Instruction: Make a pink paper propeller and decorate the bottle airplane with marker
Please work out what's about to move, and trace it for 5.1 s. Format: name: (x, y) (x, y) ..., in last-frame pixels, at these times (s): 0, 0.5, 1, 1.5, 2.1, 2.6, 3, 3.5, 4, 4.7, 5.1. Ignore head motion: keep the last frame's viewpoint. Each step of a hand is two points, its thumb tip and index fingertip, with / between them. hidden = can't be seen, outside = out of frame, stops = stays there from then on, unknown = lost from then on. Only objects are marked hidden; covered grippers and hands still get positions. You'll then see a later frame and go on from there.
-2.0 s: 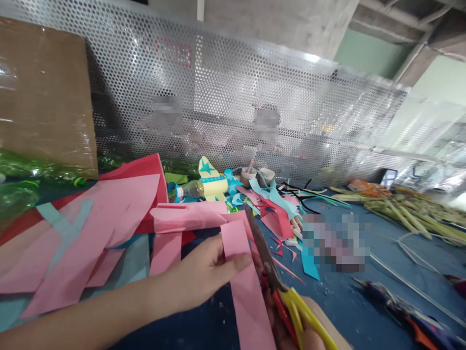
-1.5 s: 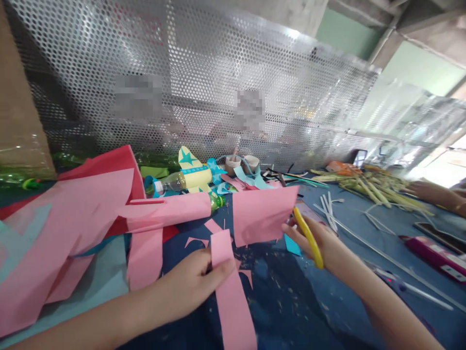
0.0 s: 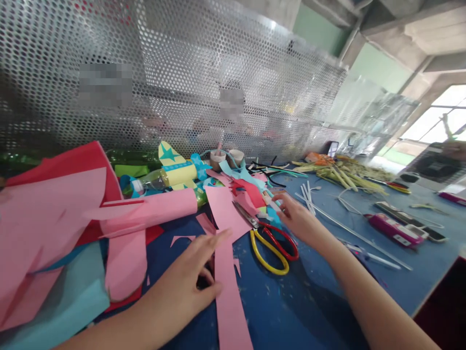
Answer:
long pink paper strip: (229, 292) (235, 295) (247, 305) (234, 290) (237, 292) (228, 284) (221, 287) (266, 203) (227, 113) (200, 138) (186, 141)
white marker with green end: hidden (262, 240) (264, 240) (255, 275) (248, 276) (247, 282) (252, 274) (300, 203) (255, 116) (240, 146) (231, 151)
pink paper-covered bottle airplane: (149, 211) (149, 211) (149, 211) (149, 211) (144, 214) (150, 192) (155, 171) (167, 187) (169, 217) (178, 224) (168, 225)
left hand: (217, 282)/(226, 233) (234, 345)/(246, 298) outside/(259, 318) (214, 260)/(224, 238) (201, 202)/(200, 192) unknown
right hand: (278, 211)/(270, 202) (252, 231)/(255, 243) (245, 226)/(249, 237) (243, 295)/(236, 275) (239, 281)/(227, 273) (244, 290)/(233, 283) (232, 294)/(241, 277) (266, 198)/(282, 190) (241, 115)/(245, 108) (221, 144)/(221, 138) (203, 149)/(212, 139)

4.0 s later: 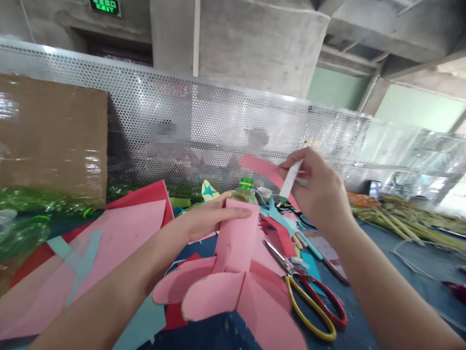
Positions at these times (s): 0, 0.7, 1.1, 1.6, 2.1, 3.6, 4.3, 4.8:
long pink paper strip: (271, 172) (254, 190) (247, 193) (238, 196) (240, 204) (229, 203) (232, 206) (232, 207)
white marker with green end: (292, 175) (283, 197) (278, 202) (269, 213) (276, 221) (266, 213) (268, 214) (271, 211)
pink paper-covered bottle airplane: (236, 245) (240, 252) (239, 251) (231, 261) stops
left hand: (252, 212)/(251, 202) (261, 237)/(257, 205) (254, 241)/(257, 213) (240, 195)/(242, 192) (244, 211)/(244, 205) (224, 210)/(226, 206) (230, 205)/(229, 205) (228, 207)/(230, 208)
right hand: (281, 174)/(284, 170) (268, 194)/(269, 191) (257, 199)/(264, 193) (250, 206)/(255, 202) (256, 215)/(264, 212) (244, 206)/(256, 197) (244, 205)/(254, 196) (245, 209)/(258, 197)

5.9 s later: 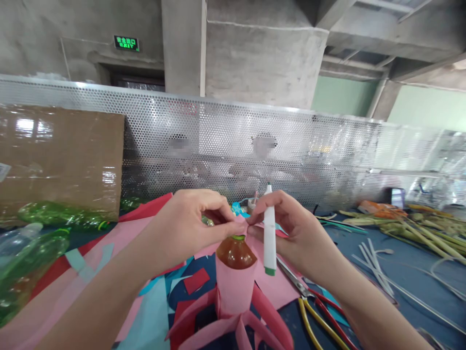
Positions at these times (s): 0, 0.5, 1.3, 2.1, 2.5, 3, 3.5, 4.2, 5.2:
long pink paper strip: (241, 223) (241, 222) (240, 223) (243, 224) (242, 223) (239, 223) (235, 215) (269, 206) (292, 343)
white marker with green end: (269, 230) (271, 233) (272, 233) (273, 228) (275, 225) (273, 234) (271, 235) (296, 207) (303, 326)
pink paper-covered bottle airplane: (235, 283) (235, 283) (235, 283) (235, 283) (235, 283) (235, 283) (235, 283) (239, 272) (188, 246)
left hand: (245, 226)/(238, 228) (244, 228)/(238, 229) (240, 224)/(239, 226) (244, 224)/(243, 224) (244, 224)/(241, 224) (240, 223)/(234, 226) (233, 216)/(232, 222) (243, 246)/(246, 208) (201, 205)/(191, 214)
right hand: (248, 231)/(256, 218) (248, 227)/(259, 216) (244, 240)/(259, 216) (246, 238)/(263, 214) (247, 234)/(264, 213) (247, 229)/(262, 216) (246, 228)/(255, 219) (266, 205)/(280, 199) (284, 322)/(287, 311)

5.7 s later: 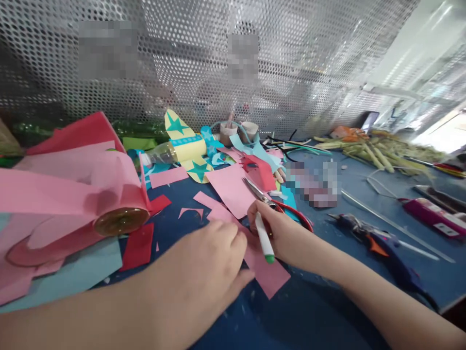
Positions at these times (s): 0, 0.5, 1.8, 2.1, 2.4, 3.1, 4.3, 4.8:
long pink paper strip: (249, 248) (252, 263) stops
white marker with green end: (264, 236) (290, 211) (276, 232) (274, 233) (271, 234) (277, 224) (280, 228) (280, 236)
left hand: (256, 265)/(242, 249) (244, 342)/(260, 264) (237, 305)/(259, 272) (240, 309)/(259, 272) (238, 307)/(259, 269) (232, 301)/(260, 274) (239, 301)/(260, 271) (240, 301)/(260, 268)
right hand: (248, 239)/(251, 226) (265, 199)/(262, 210) (246, 228)/(265, 236) (242, 233)/(262, 240) (241, 235)/(263, 240) (251, 221)/(270, 230) (258, 229)/(274, 234) (254, 238)/(271, 242)

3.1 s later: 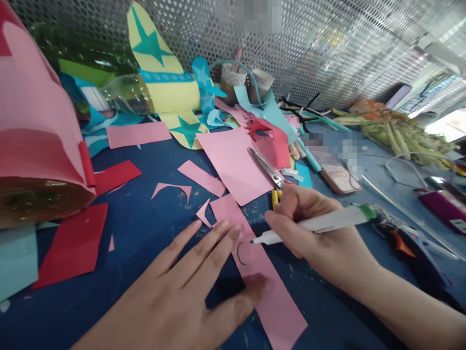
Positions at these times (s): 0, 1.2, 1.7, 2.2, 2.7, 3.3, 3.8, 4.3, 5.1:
long pink paper strip: (258, 270) (258, 270) (258, 270) (258, 270) (262, 284) stops
white marker with green end: (313, 225) (314, 230) (311, 241) (311, 227) (303, 230) (296, 241) (293, 236) (292, 229) (291, 229)
left hand: (224, 313)/(268, 286) (233, 316)/(269, 284) (235, 317)/(270, 279) (235, 306)/(269, 278) (231, 307)/(260, 281) (239, 318)/(285, 313) (239, 322)/(291, 322) (238, 330)/(280, 320) (239, 322)/(281, 314)
right hand: (264, 213)/(297, 231) (273, 224)/(304, 238) (265, 237)/(296, 249) (257, 215)/(287, 227) (260, 221)/(296, 231) (255, 237)/(290, 246) (252, 233)/(285, 243) (251, 223)/(283, 232) (250, 222)/(282, 233)

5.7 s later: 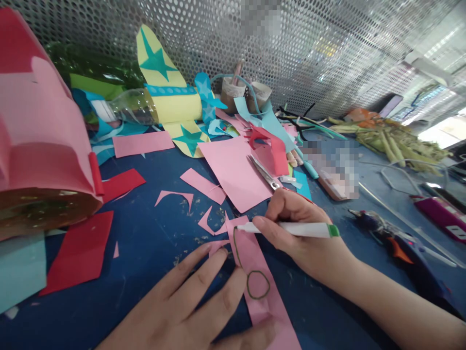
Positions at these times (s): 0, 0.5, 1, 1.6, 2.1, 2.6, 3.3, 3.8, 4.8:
long pink paper strip: (262, 290) (262, 290) (262, 290) (262, 290) (262, 290) (262, 290) (258, 277) (260, 277) (265, 278)
white marker with green end: (288, 229) (293, 225) (298, 223) (304, 225) (304, 226) (307, 237) (325, 221) (317, 229) (332, 297)
left hand: (243, 336)/(288, 327) (240, 335)/(284, 328) (241, 333)/(284, 323) (241, 335)/(280, 325) (241, 338)/(279, 326) (241, 338)/(281, 329) (228, 320)/(270, 291) unknown
right hand: (250, 218)/(275, 230) (259, 212)/(283, 225) (266, 210)/(291, 221) (273, 218)/(298, 228) (273, 218)/(297, 229) (279, 235)/(305, 242) (282, 202)/(312, 224) (283, 201)/(297, 228) (308, 280)/(326, 291)

